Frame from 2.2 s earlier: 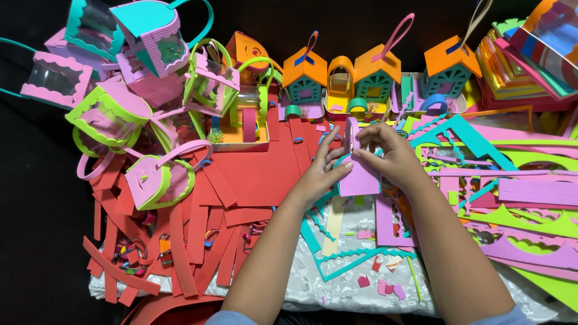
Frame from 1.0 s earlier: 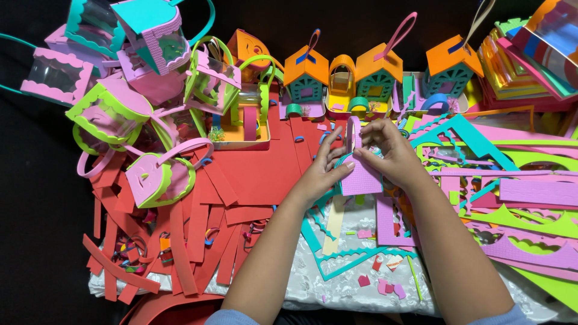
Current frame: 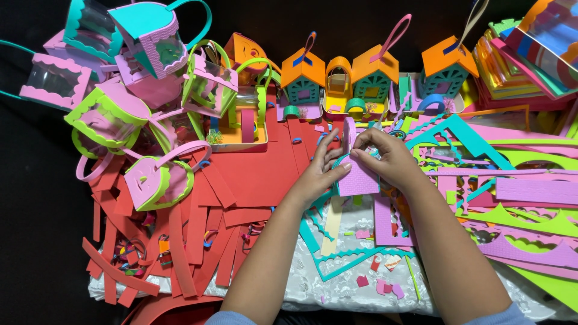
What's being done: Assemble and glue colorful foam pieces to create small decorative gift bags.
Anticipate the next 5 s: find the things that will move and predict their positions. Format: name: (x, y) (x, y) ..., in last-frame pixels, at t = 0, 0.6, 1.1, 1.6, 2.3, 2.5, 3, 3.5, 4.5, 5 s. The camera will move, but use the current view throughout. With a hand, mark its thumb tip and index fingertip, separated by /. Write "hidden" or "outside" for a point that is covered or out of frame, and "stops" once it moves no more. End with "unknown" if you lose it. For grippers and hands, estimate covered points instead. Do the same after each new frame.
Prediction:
pink and teal foam gift bag: (357, 174) (355, 171) (339, 156) (340, 154) (341, 154) (341, 154) (342, 155) (351, 153) (345, 165) (343, 166)
left hand: (352, 166)/(337, 126) (346, 165)/(332, 126) (328, 156)/(294, 118) (311, 145)/(317, 136) (318, 145)/(316, 143) (319, 145)/(317, 145) (307, 143)/(292, 134) (337, 157)/(318, 126) (340, 158)/(337, 130) (338, 156)/(338, 131)
right hand: (354, 153)/(354, 146) (382, 137)/(382, 131) (356, 158)/(362, 124) (357, 158)/(366, 123) (357, 152)/(364, 120) (358, 151)/(365, 119) (366, 145)/(360, 125) (373, 129)/(351, 131) (368, 140)/(364, 131) (365, 141)/(360, 132)

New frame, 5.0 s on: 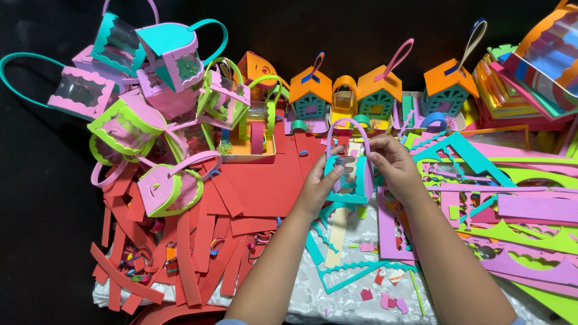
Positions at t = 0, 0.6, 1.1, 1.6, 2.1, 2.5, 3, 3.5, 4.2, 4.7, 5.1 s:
pink and teal foam gift bag: (348, 177) (346, 177) (346, 176) (346, 175) (335, 162) (342, 160) (363, 173) (343, 182) (357, 181) (353, 176) (359, 177)
left hand: (343, 167)/(344, 143) (343, 166)/(342, 144) (344, 166)/(343, 144) (340, 164)/(339, 143) (323, 155)/(313, 136) (318, 164)/(316, 134) (289, 162)/(317, 133) (325, 149)/(348, 136) (354, 193)/(337, 158) (343, 180)/(327, 151) (351, 181)/(334, 152)
right hand: (369, 154)/(365, 145) (368, 154)/(365, 144) (367, 154)/(363, 145) (366, 154)/(363, 143) (359, 181)/(355, 142) (366, 162)/(366, 138) (381, 151)/(365, 148) (385, 152)/(359, 144) (371, 183)/(378, 150) (361, 198)/(373, 156) (367, 190)/(367, 157)

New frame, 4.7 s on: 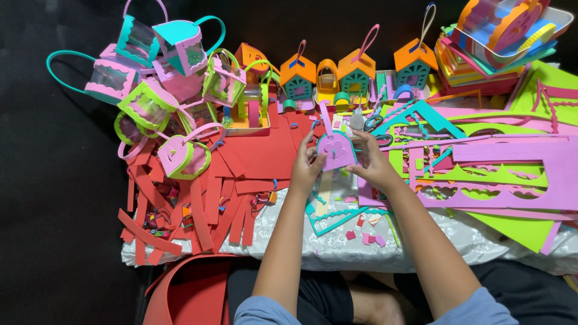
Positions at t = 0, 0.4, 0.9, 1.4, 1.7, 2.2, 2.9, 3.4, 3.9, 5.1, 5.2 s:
pink and teal foam gift bag: (336, 151) (342, 151) (339, 150) (338, 150) (331, 128) (335, 132) (334, 134) (338, 135) (339, 135) (347, 135) (346, 136)
left hand: (327, 154)/(313, 131) (334, 155)/(319, 131) (333, 154)/(317, 127) (328, 154)/(315, 127) (318, 137)/(295, 112) (330, 143)/(309, 118) (329, 138)/(313, 124) (334, 138)/(318, 124) (332, 137)/(319, 125) (347, 145)/(326, 126) (347, 144)/(325, 126)
right hand: (344, 170)/(353, 132) (350, 163)/(347, 133) (349, 158)/(348, 131) (348, 157)/(350, 135) (358, 138)/(356, 127) (354, 132)/(349, 129) (349, 133)/(343, 127) (351, 135)/(346, 131) (352, 137)/(347, 133) (356, 133)/(353, 137) (356, 134)/(352, 137)

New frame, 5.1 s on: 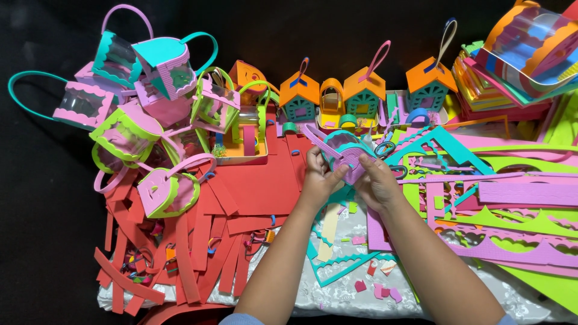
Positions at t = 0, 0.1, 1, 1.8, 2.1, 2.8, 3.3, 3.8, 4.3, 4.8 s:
pink and teal foam gift bag: (348, 156) (346, 156) (292, 144) (92, 61) (154, 110) stops
left hand: (348, 167)/(325, 145) (347, 166)/(324, 145) (324, 175)/(264, 137) (163, 108)/(115, 83) (214, 102)/(197, 96) (332, 148)/(333, 144) (337, 156)/(334, 144) (334, 158)/(337, 152) (333, 153)/(338, 149) (337, 155)/(324, 171)
right hand: (357, 155)/(354, 159) (357, 155)/(353, 158) (399, 143)/(351, 147) (385, 140)/(344, 146) (390, 140)/(348, 143) (393, 140)/(348, 142) (373, 146)/(342, 149) (348, 161)/(337, 156) (349, 153)/(338, 156) (432, 185)/(422, 164)

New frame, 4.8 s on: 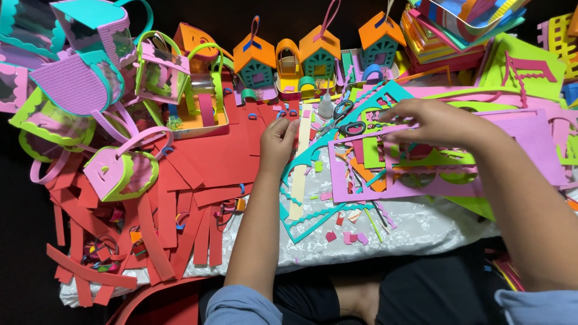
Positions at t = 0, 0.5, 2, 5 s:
bunch of cut-out foam sheet scraps: (433, 152) (450, 151) (456, 140) (389, 152)
left hand: (296, 121)/(284, 140) (291, 121)/(295, 110) (293, 123)/(301, 120) (231, 118)/(266, 99)
right hand: (387, 139)/(378, 121) (416, 183)/(386, 163) (444, 176)/(431, 165) (369, 186)/(371, 172)

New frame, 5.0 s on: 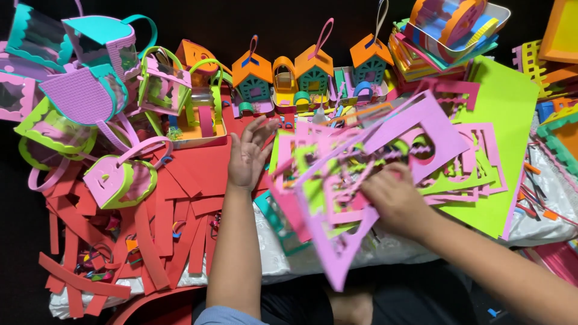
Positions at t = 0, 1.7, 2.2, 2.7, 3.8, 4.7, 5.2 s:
bunch of cut-out foam sheet scraps: (384, 167) hidden hidden (525, 54) (458, 129) stops
long lime green foam sheet: (488, 167) (488, 167) (487, 170) (388, 182) (244, 273) (338, 144) (340, 146)
left hand: (233, 132)/(266, 114) (383, 176)/(376, 188) (431, 203)/(414, 208) (266, 165)/(272, 173) (196, 183)/(200, 179) (246, 152)/(239, 159) (302, 146)/(291, 133)

